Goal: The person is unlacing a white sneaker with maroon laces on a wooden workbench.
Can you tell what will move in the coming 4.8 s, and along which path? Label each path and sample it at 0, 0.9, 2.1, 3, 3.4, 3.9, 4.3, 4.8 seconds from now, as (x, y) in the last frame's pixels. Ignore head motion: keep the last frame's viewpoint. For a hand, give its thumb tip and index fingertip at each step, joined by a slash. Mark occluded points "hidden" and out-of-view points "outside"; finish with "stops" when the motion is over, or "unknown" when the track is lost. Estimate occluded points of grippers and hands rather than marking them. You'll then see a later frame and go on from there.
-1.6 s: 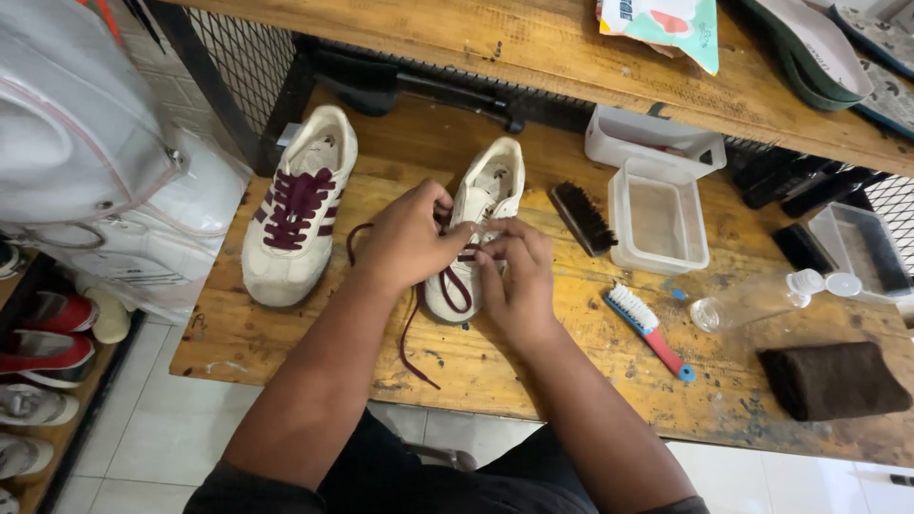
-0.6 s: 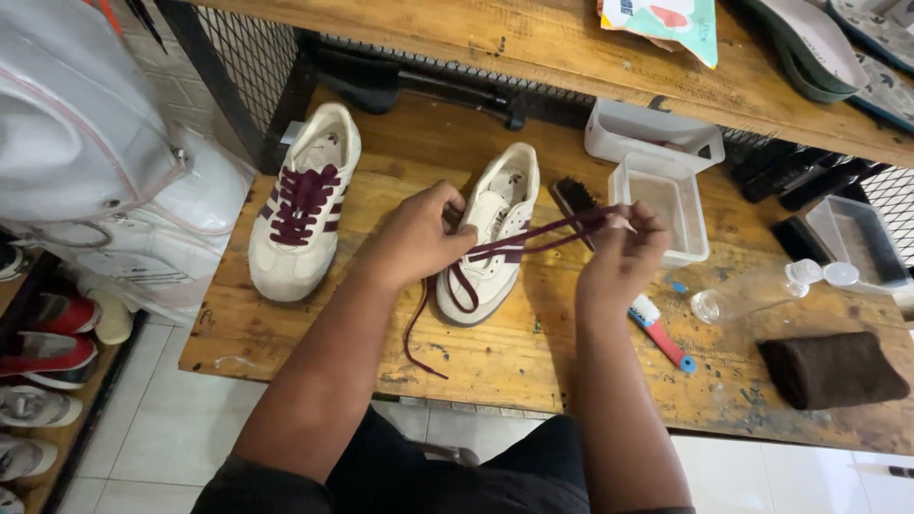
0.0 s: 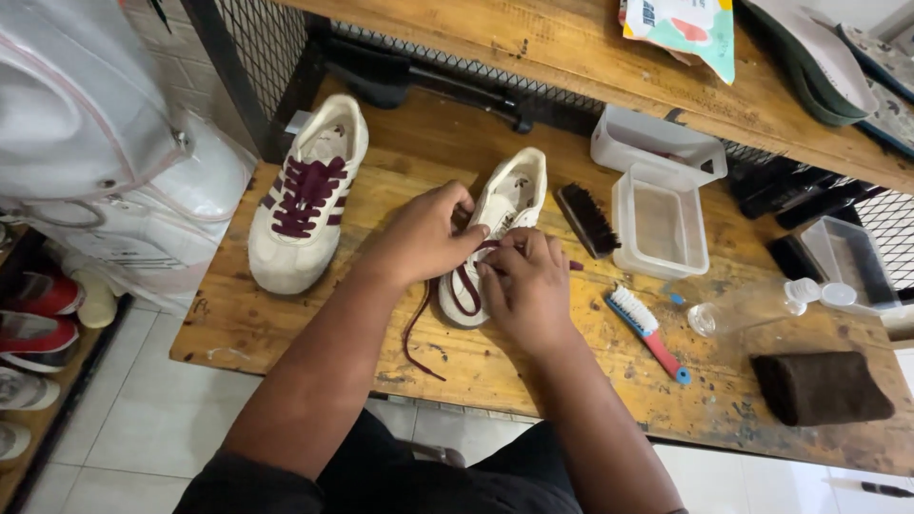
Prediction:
maroon shoelace: (461, 278) (502, 263) (519, 260) (477, 273) (531, 262) (484, 265) (466, 291) (466, 289)
white sneaker with maroon stripes: (496, 231) (503, 237) (504, 237) (507, 235) (507, 239) (501, 234) (504, 236) (513, 236)
right hand: (483, 269)/(490, 263) (591, 240)/(586, 247) (668, 243)/(654, 255) (518, 252)/(522, 257) (660, 244)/(645, 252) (493, 268)/(496, 260) (488, 276)/(489, 272) (487, 279)/(487, 277)

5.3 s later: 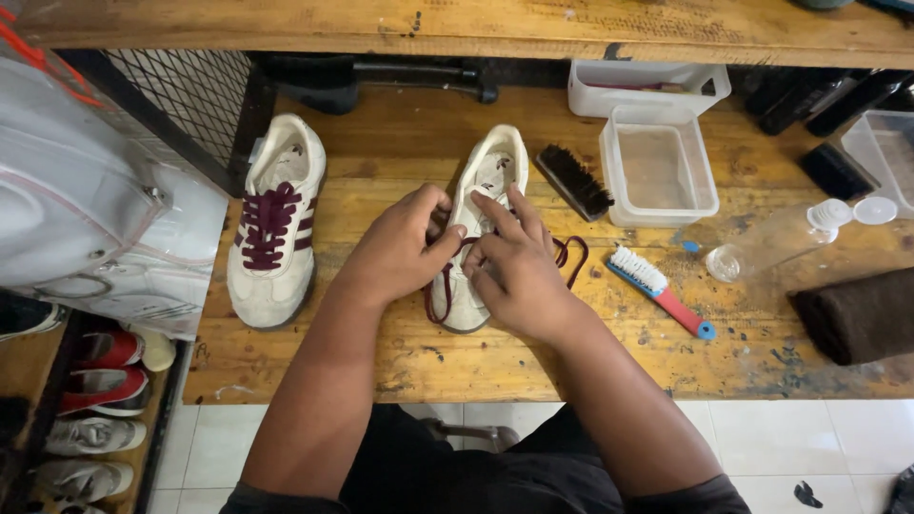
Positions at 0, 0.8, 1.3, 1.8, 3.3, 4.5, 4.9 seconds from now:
maroon shoelace: (448, 280) (477, 248) (483, 241) (496, 236) (487, 236) (488, 244) (477, 245)
left hand: (461, 236)/(448, 212) (460, 252)/(445, 226) (447, 242)/(434, 224) (452, 241)/(435, 223) (462, 241)/(444, 212) (473, 282)/(467, 252) (495, 300)/(486, 303)
right hand: (473, 276)/(474, 273) (525, 218)/(530, 226) (528, 214)/(532, 219) (532, 213)/(533, 219) (536, 222)/(536, 228) (511, 253)/(507, 248) (515, 264)/(499, 255)

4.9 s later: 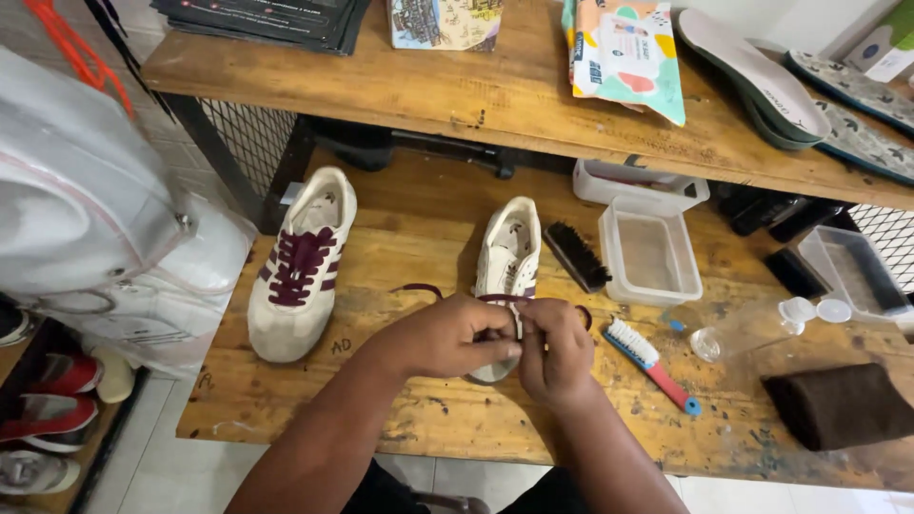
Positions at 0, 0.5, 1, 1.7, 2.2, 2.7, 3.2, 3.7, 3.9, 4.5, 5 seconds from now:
maroon shoelace: (500, 298) (467, 293) (518, 299) (480, 297) (464, 312) (506, 308) (507, 311) (513, 310) (510, 305) (435, 273) (391, 247)
left hand: (513, 351)/(503, 353) (301, 205)/(308, 191) (498, 285)/(504, 302) (438, 274)/(463, 283) (357, 204)/(373, 190) (510, 334)/(511, 346) (504, 345)/(499, 351) (497, 325)/(504, 348) (504, 350)/(504, 379) (387, 242)/(395, 261) (295, 199)/(306, 182)
right hand: (532, 320)/(519, 310) (540, 292)/(541, 292) (509, 329)/(514, 333) (559, 296)/(546, 310) (524, 317)/(527, 323) (546, 309)/(543, 314) (552, 310)/(548, 317) (558, 316)/(545, 320) (570, 310)/(555, 315) (566, 290)/(561, 303) (564, 299)/(558, 314)

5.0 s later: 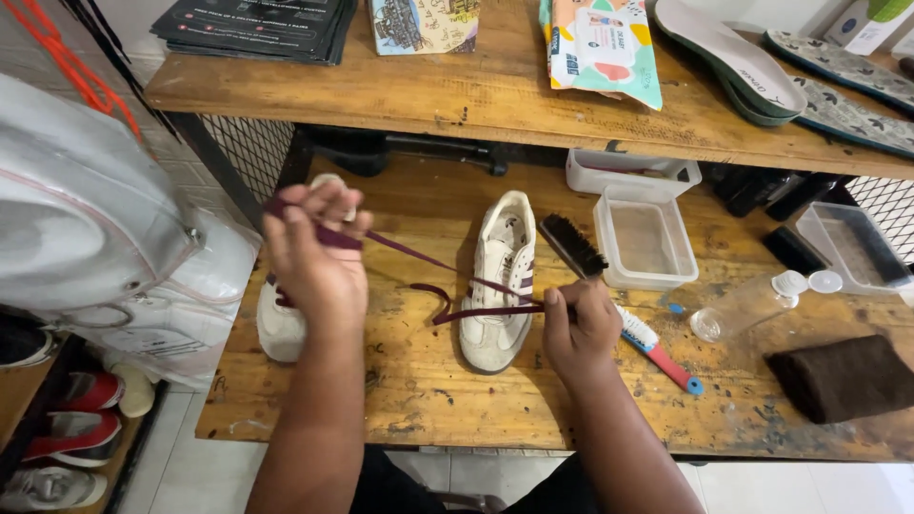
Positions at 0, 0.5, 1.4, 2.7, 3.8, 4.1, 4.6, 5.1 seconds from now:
maroon shoelace: (386, 250) (507, 297) (354, 241) (492, 362) (492, 289) (401, 224) (410, 225) (416, 237)
left hand: (291, 209)/(301, 192) (504, 314)/(525, 324) (278, 212)/(295, 212) (481, 376)/(457, 404) (489, 314)/(484, 334) (426, 235)/(414, 240) (429, 239)/(424, 247) (436, 268)/(417, 259)
right hand: (557, 291)/(553, 306) (524, 316)/(521, 312) (503, 313)/(508, 318) (599, 279)/(588, 290) (519, 299)/(519, 294) (514, 296)/(518, 287) (512, 297)/(514, 291) (513, 297)/(513, 295)

